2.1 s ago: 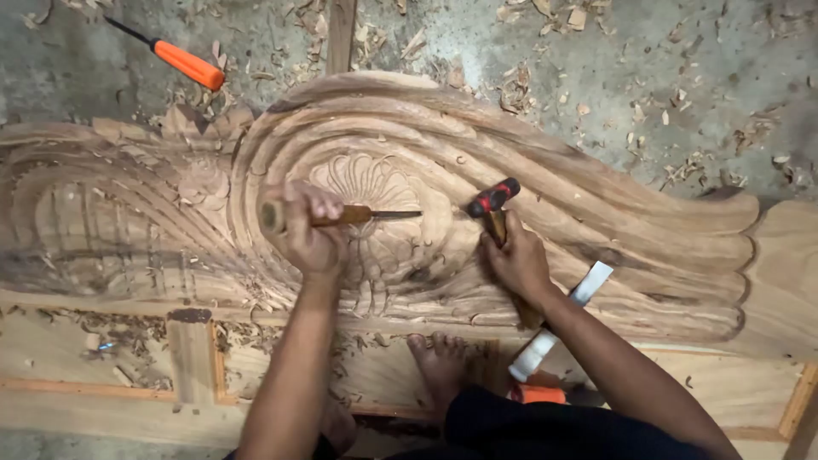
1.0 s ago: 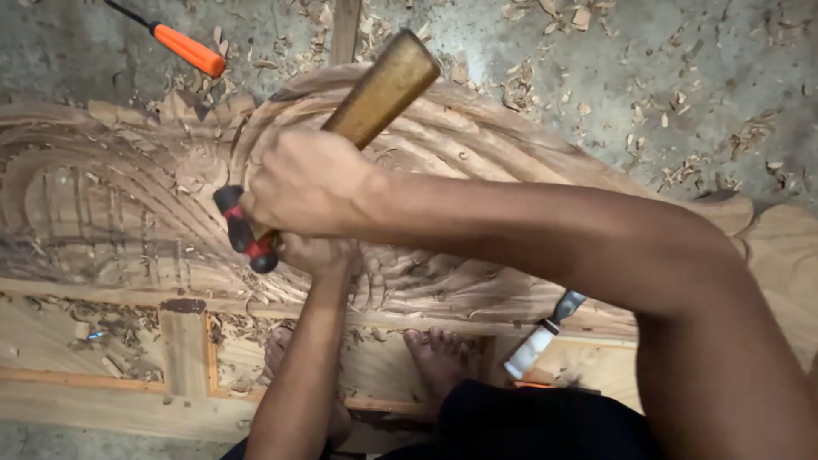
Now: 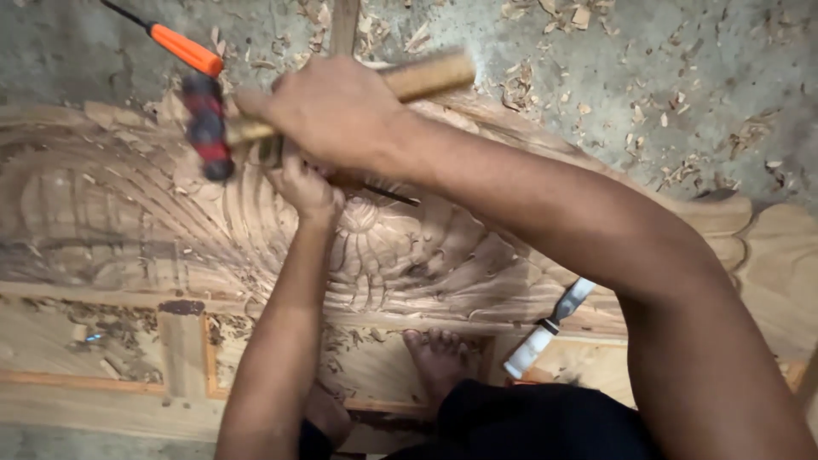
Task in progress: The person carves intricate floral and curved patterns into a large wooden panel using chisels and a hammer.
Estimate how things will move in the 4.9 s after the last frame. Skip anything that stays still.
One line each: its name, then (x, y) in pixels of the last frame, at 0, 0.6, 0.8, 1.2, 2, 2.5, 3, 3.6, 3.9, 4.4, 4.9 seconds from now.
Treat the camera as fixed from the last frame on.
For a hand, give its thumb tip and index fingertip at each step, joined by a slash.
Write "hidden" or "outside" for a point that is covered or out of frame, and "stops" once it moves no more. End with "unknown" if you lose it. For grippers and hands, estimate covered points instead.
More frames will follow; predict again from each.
wooden-handled carving chisel: (335, 176) (352, 159) (361, 149) (390, 146) (451, 153) (489, 136) (354, 217) (350, 204) (444, 179) (577, 210) (584, 229)
red and black hammer with wooden handle: (335, 105) (386, 67) (430, 64) (455, 60) (556, 112) (598, 151) (539, 212) (534, 214) (538, 214) (580, 270) (599, 289)
left hand: (287, 131)/(292, 130) (324, 97)/(325, 106) (340, 90)/(339, 93) (395, 83)/(391, 87) (501, 108)/(504, 110) (541, 127)/(536, 124) (424, 211)/(422, 202) (409, 212)/(415, 200) (482, 186)/(450, 182) (582, 237)/(579, 224) (590, 260)/(588, 256)
right hand: (269, 128)/(282, 109) (333, 81)/(326, 60) (361, 75)/(343, 52) (413, 58)/(399, 38) (543, 116)/(532, 94) (569, 132)/(573, 107) (514, 195)/(526, 186) (511, 198)/(526, 191) (516, 196)/(527, 190) (558, 241)/(561, 228) (585, 262)/(593, 258)

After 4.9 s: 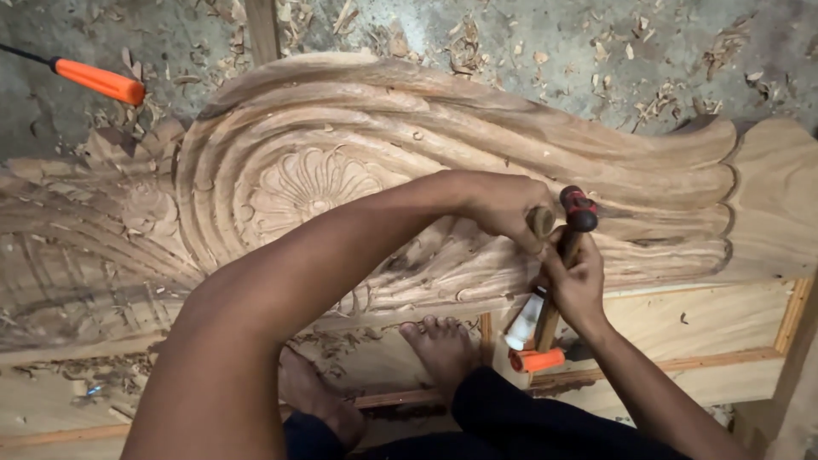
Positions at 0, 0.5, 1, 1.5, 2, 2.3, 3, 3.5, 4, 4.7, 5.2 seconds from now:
wooden-handled carving chisel: (527, 221) (523, 190) (523, 180) (511, 162) (497, 146) (486, 136) (478, 143) (474, 181) (467, 216) (486, 238) (478, 240)
red and black hammer with wooden handle: (560, 275) (558, 253) (550, 236) (573, 204) (562, 184) (559, 177) (570, 172) (523, 231) (506, 262) (549, 287) (559, 310)
left hand: (535, 258)/(535, 251) (534, 216)/(526, 211) (533, 213)/(536, 208) (525, 185)/(561, 137) (511, 164)/(527, 157) (497, 153)/(499, 150) (493, 164)/(505, 155) (488, 206)/(492, 205) (461, 236)/(467, 235) (497, 259)/(484, 253) (530, 275)/(523, 267)
right hand: (543, 247)/(551, 241) (542, 222)/(555, 211) (531, 212)/(541, 202) (559, 177)/(573, 172) (541, 166)/(550, 161) (534, 160)/(539, 140) (542, 152)/(553, 142) (499, 216)/(507, 199) (495, 252)/(496, 229) (523, 265)/(531, 267) (538, 288)/(546, 289)

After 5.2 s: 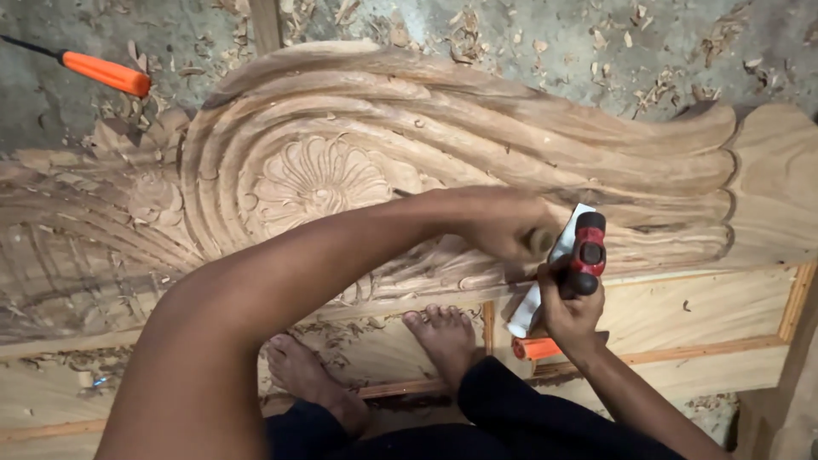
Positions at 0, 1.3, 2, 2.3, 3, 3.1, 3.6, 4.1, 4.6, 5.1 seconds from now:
wooden-handled carving chisel: (479, 221) (465, 239) (449, 265) (448, 256) (512, 222) (512, 213) (507, 182) (497, 177) (491, 175) (480, 210)
red and black hammer with wooden handle: (562, 291) (558, 316) (536, 346) (528, 347) (538, 275) (549, 276) (563, 240) (543, 230) (527, 233) (531, 256)
left hand: (532, 255)/(525, 248) (510, 290)/(516, 282) (480, 342)/(490, 317) (490, 320)/(498, 306) (510, 238)/(513, 237) (510, 229)/(511, 225) (509, 197)/(507, 196) (500, 200)/(517, 201) (490, 196)/(495, 194) (480, 232)/(489, 224)
right hand: (541, 271)/(549, 271) (541, 296)/(548, 296) (517, 334)/(523, 329) (514, 334)/(522, 326) (521, 266)/(533, 255) (538, 253)/(545, 251) (540, 216)/(551, 218) (524, 212)/(536, 195) (506, 213)/(517, 199) (508, 239)/(515, 233)

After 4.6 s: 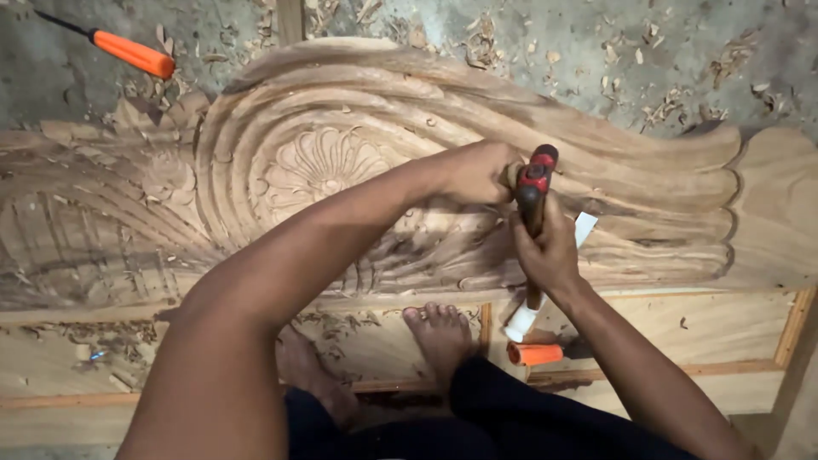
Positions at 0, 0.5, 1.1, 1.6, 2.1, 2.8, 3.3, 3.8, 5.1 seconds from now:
wooden-handled carving chisel: (504, 178) (491, 210) (470, 228) (394, 179) (125, 246) (109, 236) (118, 202) (332, 152) (309, 203)
red and black hammer with wooden handle: (534, 236) (536, 259) (518, 275) (518, 278) (488, 242) (457, 245) (471, 265) (471, 265) (470, 274)
left hand: (501, 197)/(506, 196) (490, 232)/(499, 225) (473, 249)/(479, 244) (465, 213)/(466, 211) (208, 276)/(251, 260) (191, 258)/(209, 238) (202, 230)/(199, 228) (342, 173)/(348, 145) (279, 170)/(278, 183)
right hand: (514, 215)/(526, 203) (516, 241)/(523, 235) (500, 267)/(508, 244) (499, 257)/(512, 240) (463, 225)/(466, 193) (430, 166)/(433, 161) (320, 217)/(321, 206) (351, 293)/(337, 280) (477, 248)/(493, 235)

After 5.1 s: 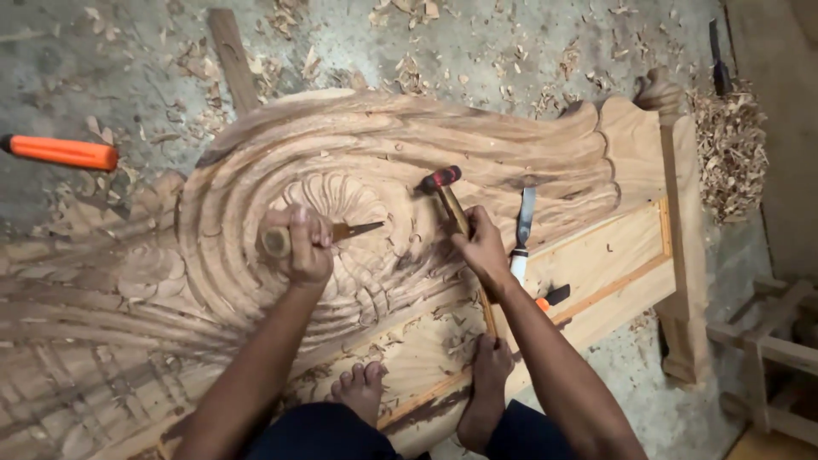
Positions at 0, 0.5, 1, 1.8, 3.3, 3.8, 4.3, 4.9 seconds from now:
wooden-handled carving chisel: (332, 233) (300, 221) (268, 210) (349, 188) (444, 194) (488, 183) (504, 245) (503, 270)
red and black hammer with wooden handle: (468, 249) (361, 204) (318, 172) (416, 128) (543, 189) (451, 306) (447, 317) (453, 334)
left hand: (299, 212)/(299, 224) (288, 215)/(295, 230) (283, 188)/(302, 192) (350, 140)/(350, 139) (500, 181)/(486, 178) (520, 211)/(489, 201) (519, 272)/(509, 258) (515, 302)/(504, 285)
right hand: (456, 234)/(464, 220) (324, 219)/(298, 204) (305, 202)/(283, 169) (387, 129)/(376, 121) (524, 186)/(534, 184) (434, 293)/(437, 294) (427, 305)/(430, 302) (435, 316)/(440, 314)

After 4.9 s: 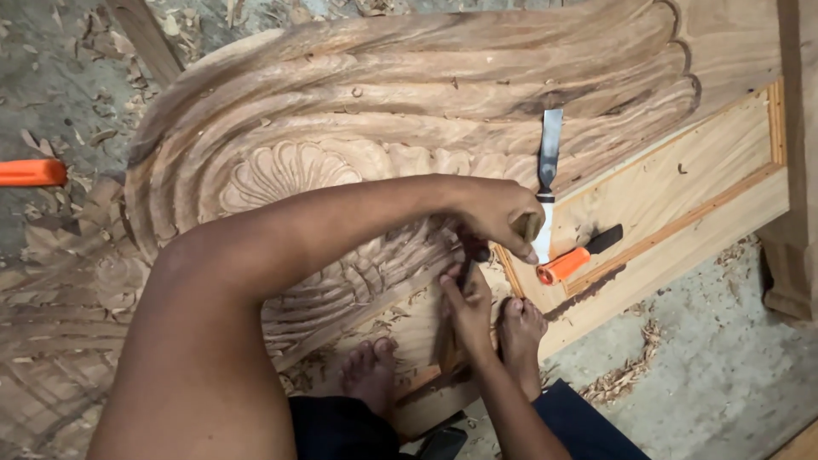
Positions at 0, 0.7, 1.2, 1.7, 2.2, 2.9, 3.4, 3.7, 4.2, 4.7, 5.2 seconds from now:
wooden-handled carving chisel: (514, 222) (511, 221) (514, 204) (505, 170) (482, 135) (466, 130) (467, 148) (466, 161) (471, 183) (468, 187) (467, 198)
red and black hammer with wooden handle: (460, 300) (517, 283) (535, 269) (562, 225) (529, 182) (549, 170) (511, 203) (509, 218) (495, 243) (516, 262) (521, 264)
left hand: (529, 263)/(518, 240) (516, 254)/(522, 240) (516, 226)/(520, 213) (513, 188)/(519, 176) (498, 150)/(502, 141) (481, 140)/(481, 135) (477, 166)/(485, 159) (476, 180)/(480, 173) (469, 198)/(473, 190) (477, 205)/(471, 194) (475, 218)/(476, 208)
right hand: (444, 278)/(450, 274) (505, 262)/(521, 261) (531, 240)/(544, 244) (545, 201)/(553, 203) (516, 179)/(521, 167) (528, 152)/(537, 145) (494, 189)/(506, 185) (493, 197)/(503, 194) (483, 221)/(488, 204) (499, 241)/(512, 242) (505, 243)/(514, 243)

